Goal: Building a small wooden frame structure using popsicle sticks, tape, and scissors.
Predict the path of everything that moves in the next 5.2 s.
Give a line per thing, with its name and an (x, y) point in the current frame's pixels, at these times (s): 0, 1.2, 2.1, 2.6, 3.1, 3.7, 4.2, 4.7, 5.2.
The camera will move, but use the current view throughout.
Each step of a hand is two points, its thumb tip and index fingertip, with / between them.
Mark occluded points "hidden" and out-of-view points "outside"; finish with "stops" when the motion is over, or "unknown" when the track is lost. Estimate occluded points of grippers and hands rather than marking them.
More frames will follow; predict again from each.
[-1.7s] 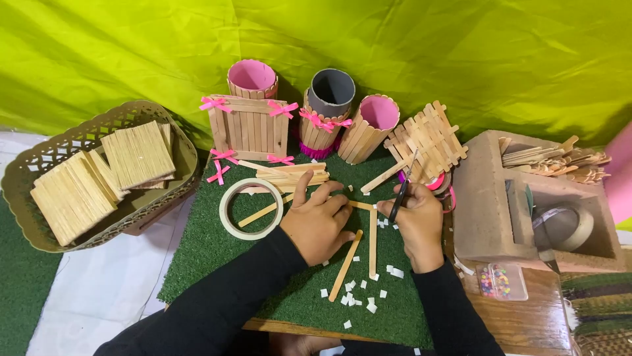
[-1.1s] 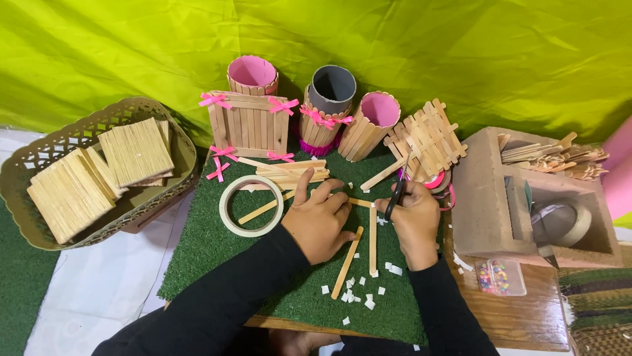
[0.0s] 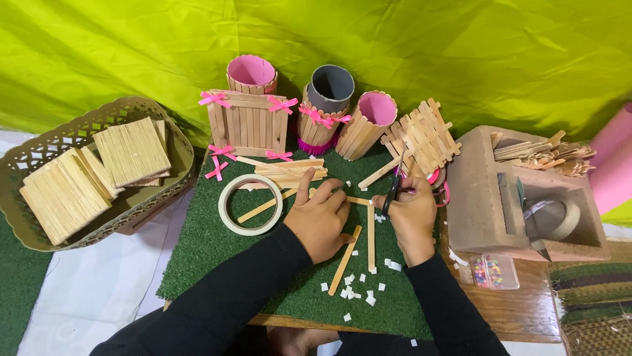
black-handled scissors: (396, 182) (384, 175) (415, 177) (375, 211) (358, 202) stops
white tape roll: (250, 205) (250, 205) (250, 205) (255, 194) (325, 182) (323, 179) (321, 181) (297, 173) (275, 191)
left hand: (354, 241)/(344, 205) (355, 242)/(344, 204) (318, 179)/(309, 167) (271, 223)/(281, 198) (324, 216)/(327, 197) (331, 209)/(333, 192) (330, 210)/(332, 194) (310, 201)/(304, 161) (296, 195)/(291, 186)
right hand: (374, 198)/(398, 184) (372, 199)/(398, 185) (392, 187)/(427, 173) (365, 230)/(382, 198) (364, 233)/(374, 187) (358, 221)/(370, 191) (360, 225)/(374, 199) (353, 207)/(373, 190) (382, 205)/(374, 191)

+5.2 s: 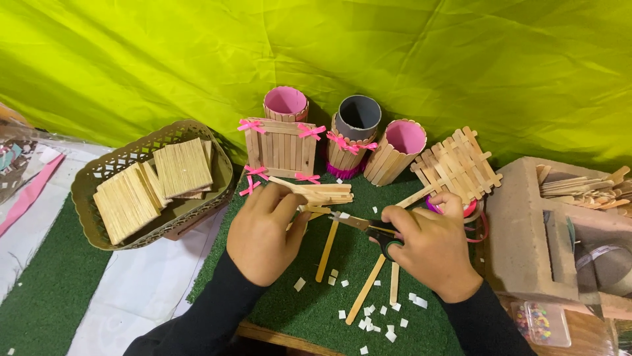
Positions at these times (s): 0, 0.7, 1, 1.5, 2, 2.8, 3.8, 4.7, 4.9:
black-handled scissors: (369, 227) (372, 226) (406, 209) (377, 217) (376, 192) (374, 192) (356, 204) (338, 191) (336, 192)
white tape roll: (294, 211) (273, 217) (273, 217) (273, 217) (273, 217) (273, 217) (273, 217) (283, 212) (284, 212)
left hand: (308, 215)/(303, 206) (346, 211)/(347, 203) (343, 196)/(349, 199) (338, 223)/(353, 219) (330, 212)/(347, 192) (338, 204)/(323, 181) (342, 209)/(326, 198) (297, 166)/(267, 171) (298, 168)/(269, 171)
right hand: (394, 231)/(384, 217) (374, 245)/(383, 201) (386, 218)/(398, 196) (364, 219)/(371, 203) (352, 202)/(365, 184) (339, 203)/(362, 186) (349, 213)/(352, 193) (333, 214)/(335, 192) (334, 215)/(335, 192)

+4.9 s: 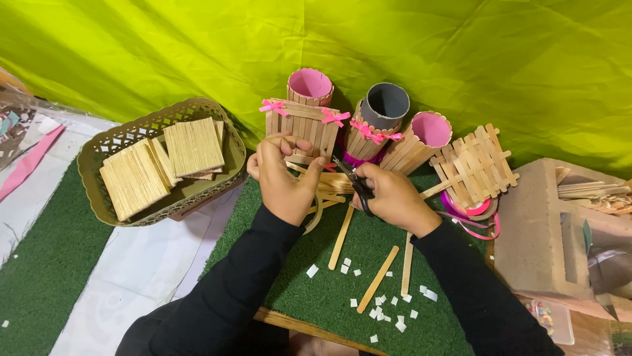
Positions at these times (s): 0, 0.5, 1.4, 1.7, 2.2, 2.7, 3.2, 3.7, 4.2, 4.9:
black-handled scissors: (355, 183) (351, 186) (339, 190) (341, 187) (339, 189) (339, 188) (348, 181) (452, 244) (456, 267) (440, 231)
white tape roll: (301, 201) (300, 201) (299, 208) (300, 207) (299, 206) (299, 207) (300, 208) (284, 204) stops
left hand: (322, 156)/(294, 157) (326, 162)/(298, 161) (290, 151)/(265, 154) (291, 148)/(267, 154) (292, 148)/(269, 154) (291, 148)/(268, 155) (301, 152)/(290, 158) (346, 214)/(352, 209) (351, 214)/(355, 209) (453, 250)/(465, 220)
right hand: (352, 206)/(353, 183) (351, 205)/(353, 178) (362, 196)/(352, 181) (365, 198)/(353, 181) (365, 196)/(349, 179) (363, 195)/(348, 183) (360, 200)/(355, 180) (450, 264)/(473, 239) (448, 288)/(484, 254) (443, 271)/(449, 258)

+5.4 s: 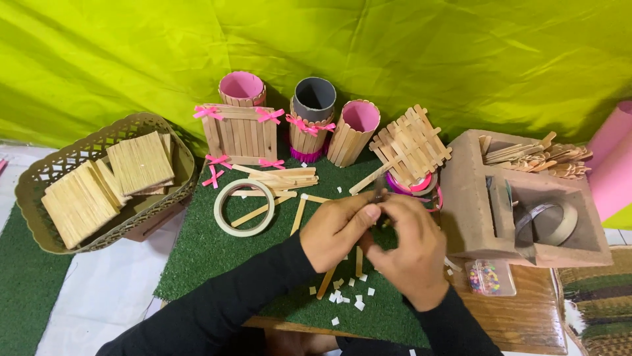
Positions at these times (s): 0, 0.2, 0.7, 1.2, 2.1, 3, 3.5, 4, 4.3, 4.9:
black-handled scissors: (383, 203) (407, 215) (389, 232) stops
left hand: (371, 210)/(380, 189) (321, 190)/(321, 182) (293, 200)/(290, 188) (296, 200)/(292, 193) stops
right hand: (371, 225)/(388, 200) (395, 232)/(412, 214) (366, 205)/(367, 205) (359, 207)/(365, 208) (362, 208)/(365, 208) (362, 211)/(366, 210) (362, 212)/(365, 209) (359, 211)/(363, 209) (362, 206)/(369, 206) (360, 203)/(367, 207)

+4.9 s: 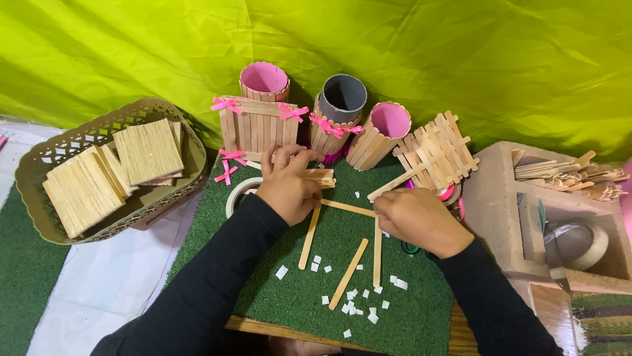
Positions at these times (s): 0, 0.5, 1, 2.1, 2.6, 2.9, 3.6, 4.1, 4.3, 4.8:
left hand: (320, 204)/(314, 199) (320, 204)/(314, 199) (321, 204)/(315, 199) (319, 205)/(314, 199) (317, 211)/(315, 196) (316, 211)/(311, 194) (312, 209)/(312, 176) stops
right hand: (384, 212)/(392, 217) (387, 210)/(392, 214) (384, 214)/(389, 213) (388, 215)/(396, 216) (389, 198)/(380, 194) (329, 203)/(331, 203) stops

